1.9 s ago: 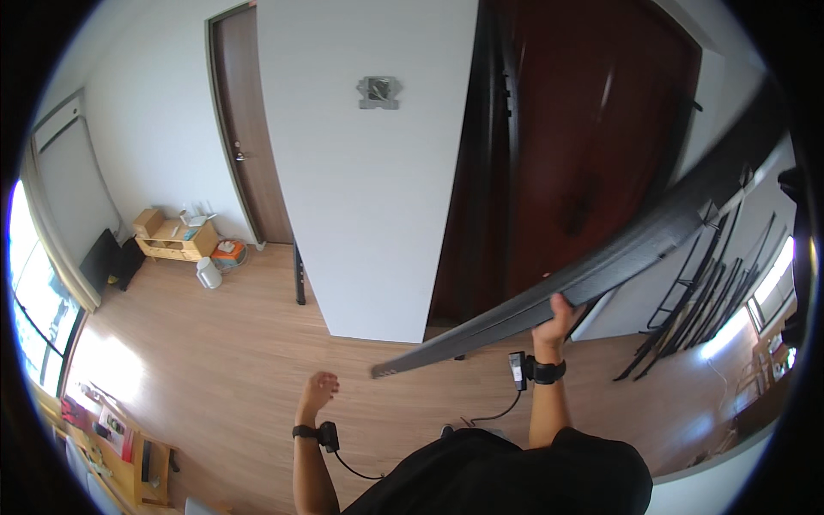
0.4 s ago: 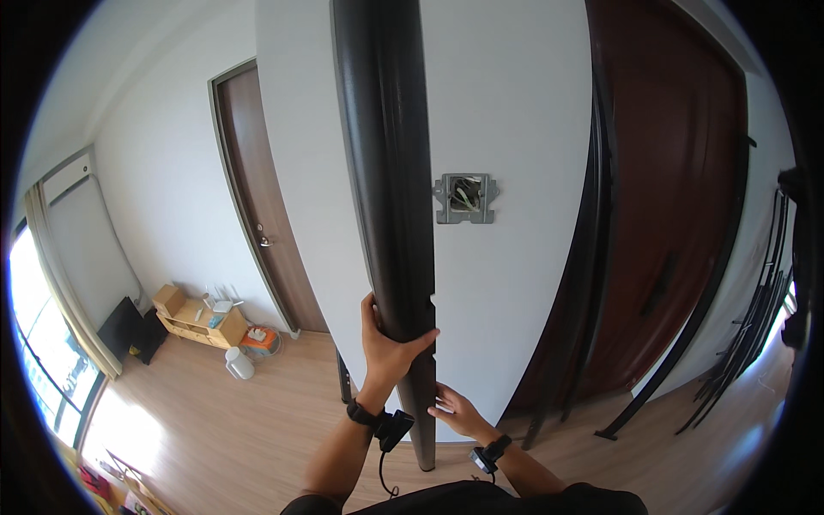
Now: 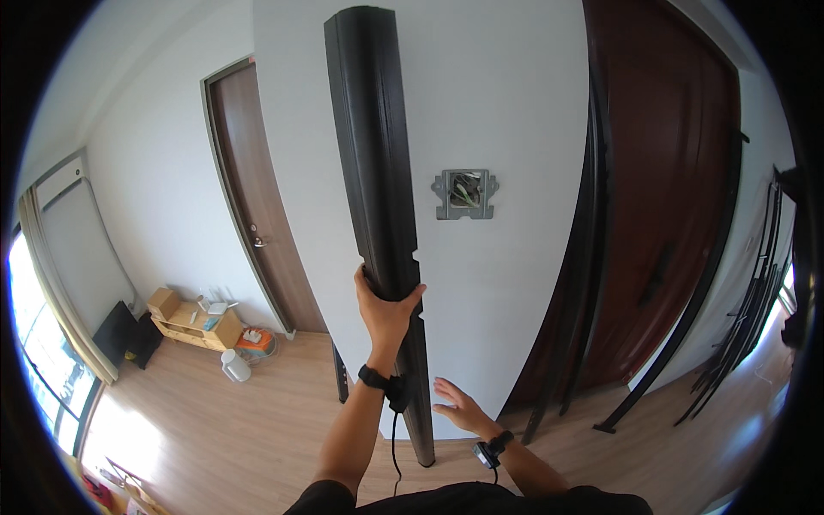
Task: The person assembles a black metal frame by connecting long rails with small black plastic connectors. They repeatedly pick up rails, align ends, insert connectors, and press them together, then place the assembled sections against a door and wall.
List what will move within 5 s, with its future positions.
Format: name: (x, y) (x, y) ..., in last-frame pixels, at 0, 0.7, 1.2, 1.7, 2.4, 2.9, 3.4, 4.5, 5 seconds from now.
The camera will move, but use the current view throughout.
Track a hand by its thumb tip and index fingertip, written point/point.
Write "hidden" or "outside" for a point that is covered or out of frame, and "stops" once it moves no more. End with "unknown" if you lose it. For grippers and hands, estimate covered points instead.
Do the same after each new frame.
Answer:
long black notched metal rail: (391, 283) (381, 270) (382, 270) (398, 283) stops
left hand: (419, 287)/(365, 264) (406, 269)/(347, 241) (404, 277)/(347, 247) (403, 315)/(341, 268) outside unknown
right hand: (433, 408)/(438, 378) (500, 411)/(496, 405) (505, 409)/(500, 408) (496, 412)/(492, 411) (452, 463)/(448, 468) outside outside outside (346, 483)/(343, 457)

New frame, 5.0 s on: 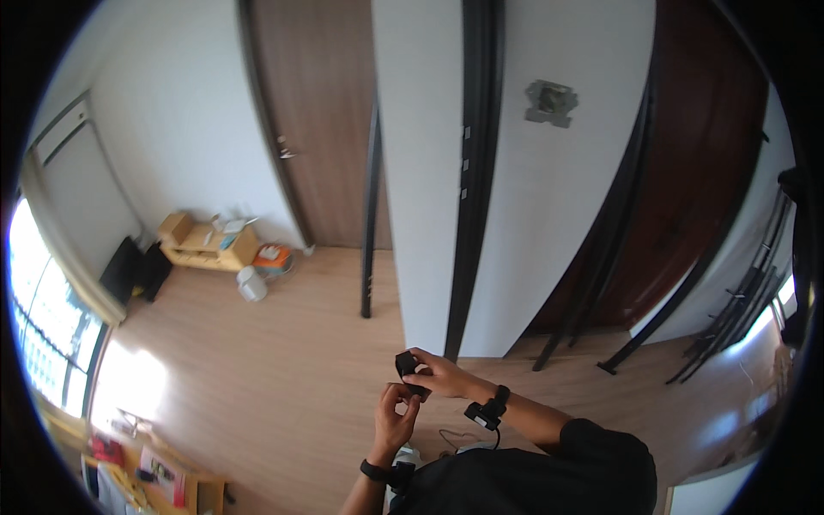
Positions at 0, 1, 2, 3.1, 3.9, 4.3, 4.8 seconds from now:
long black notched metal rail: (479, 165) (481, 205) (542, 179) (582, 189) (481, 172) (516, 176) (530, 173)
black plastic corner cap: (411, 372) (599, 138) outside hidden outside outside outside
left hand: (416, 395)/(411, 392) (487, 236)/(473, 221) (531, 116)/(528, 88) outside outside outside outside
right hand: (404, 381)/(398, 355) (597, 141)/(592, 121) outside unknown

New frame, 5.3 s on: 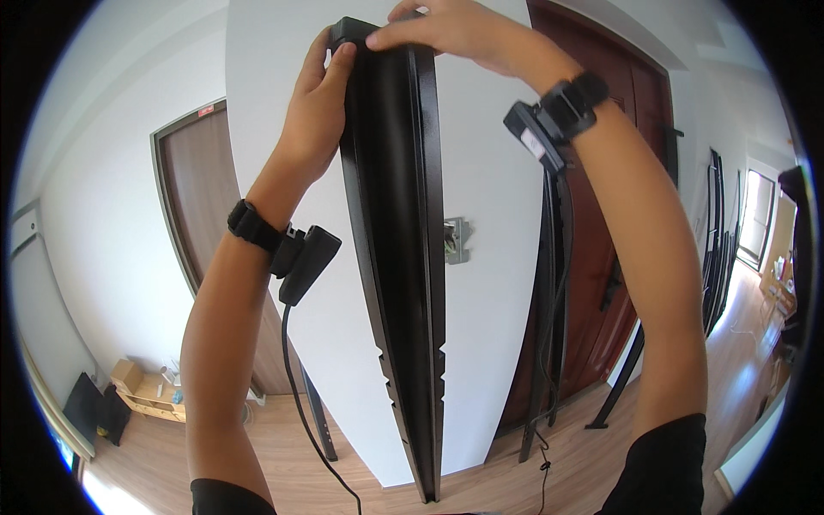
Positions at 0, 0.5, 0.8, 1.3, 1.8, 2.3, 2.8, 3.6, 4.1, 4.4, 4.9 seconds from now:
left hand: (347, 45)/(340, 32) (357, 47)/(346, 32) (360, 52)/(350, 36) (359, 54)/(358, 36) (358, 51)/(356, 33) (363, 52)/(361, 32) (364, 47)/(355, 34) (366, 49)/(355, 43) (370, 45)/(361, 35) (370, 41)/(362, 29) (366, 36)/(359, 35)
right hand: (364, 49)/(387, 16) (393, 59)/(415, 33) (392, 60)/(408, 36) (393, 54)/(415, 20) (395, 54)/(414, 22) (386, 58)/(410, 18) (396, 57)/(412, 20) (396, 61)/(411, 20) (394, 59)/(413, 14) (384, 56)/(409, 15) (386, 52)/(404, 14)

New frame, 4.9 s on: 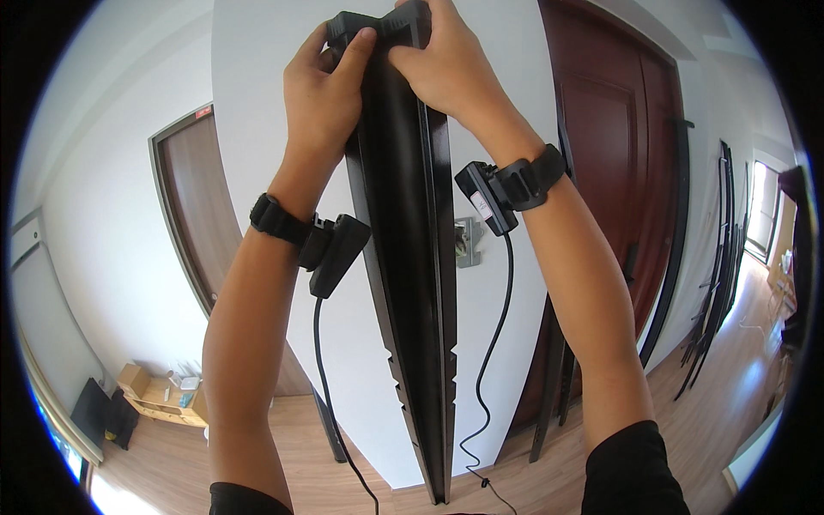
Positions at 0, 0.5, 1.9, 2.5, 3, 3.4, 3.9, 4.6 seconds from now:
black plastic corner cap: (380, 27) (382, 28) (399, 25) (391, 15) (393, 16) (396, 15) (398, 22) (412, 27)
left hand: (371, 34)/(362, 33) (375, 40)/(350, 25) (372, 38)/(374, 22) (377, 23)/(373, 3) (383, 25)/(379, 3) (375, 23)/(377, 4) (368, 36)/(375, 5) (383, 40)/(402, 6)
right hand: (393, 50)/(410, 9) (396, 43)/(428, 13) (381, 55)/(411, 13) (380, 47)/(402, 8) (394, 33)/(410, 11) (396, 43)/(404, 18) (393, 50)/(411, 14) (410, 42)/(428, 1)

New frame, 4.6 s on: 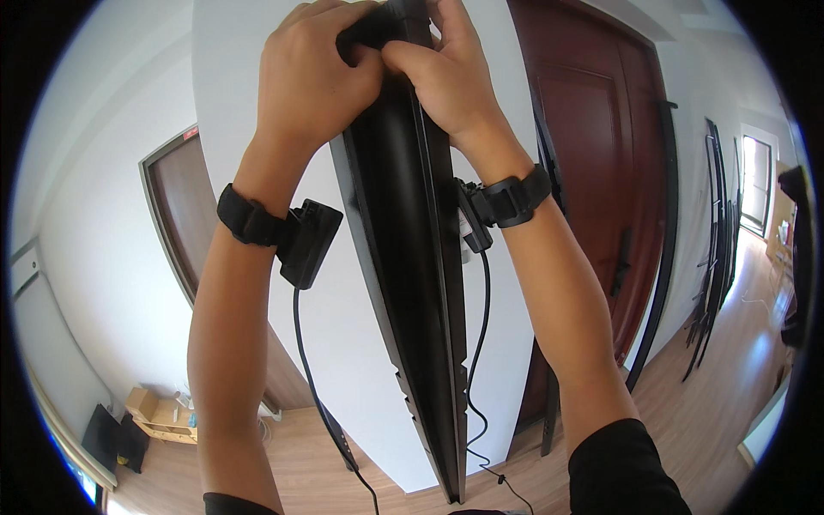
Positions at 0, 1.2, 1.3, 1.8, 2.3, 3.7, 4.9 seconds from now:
long black notched metal rail: (431, 389) (417, 384) (418, 383) (417, 385) (371, 378) (333, 473) (190, 337)
black plastic corner cap: (384, 26) (394, 24) (392, 24) (380, 29) (379, 49) hidden hidden
left hand: (355, 43)/(372, 6) (346, 77)/(340, 29) (345, 77)/(341, 29) (341, 72)/(338, 31) (345, 115)/(313, 59) (378, 487)/(341, 457) (211, 345)/(196, 343)
right hand: (382, 41)/outside (382, 58)/(377, 21) (382, 57)/(379, 20) (380, 54)/(375, 22) (381, 119)/(398, 63) (347, 361)/(330, 349) (447, 482)/(447, 488)

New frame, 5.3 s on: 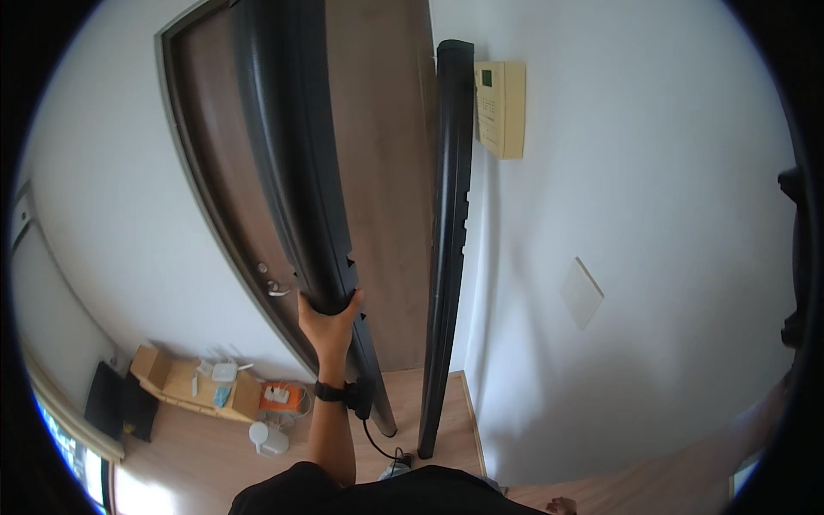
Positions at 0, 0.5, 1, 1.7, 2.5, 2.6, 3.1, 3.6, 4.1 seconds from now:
long black notched metal rail: (330, 290) (342, 188) (362, 176) (374, 292) (374, 292) (374, 292) (374, 292) hidden hidden
black plastic corner cap: hidden (371, 19) (404, 33) (403, 35) hidden hidden hidden hidden hidden
left hand: (358, 290)/(321, 280) (400, 210)/(368, 202) (419, 199)/(394, 191) (405, 250)/(377, 216) (304, 435)/(301, 433) (305, 434)/(302, 433) (351, 414)/(349, 415) (421, 446)/(420, 442) (502, 485)/(499, 488)
right hand: (554, 497)/(550, 501) outside outside outside outside outside outside outside outside

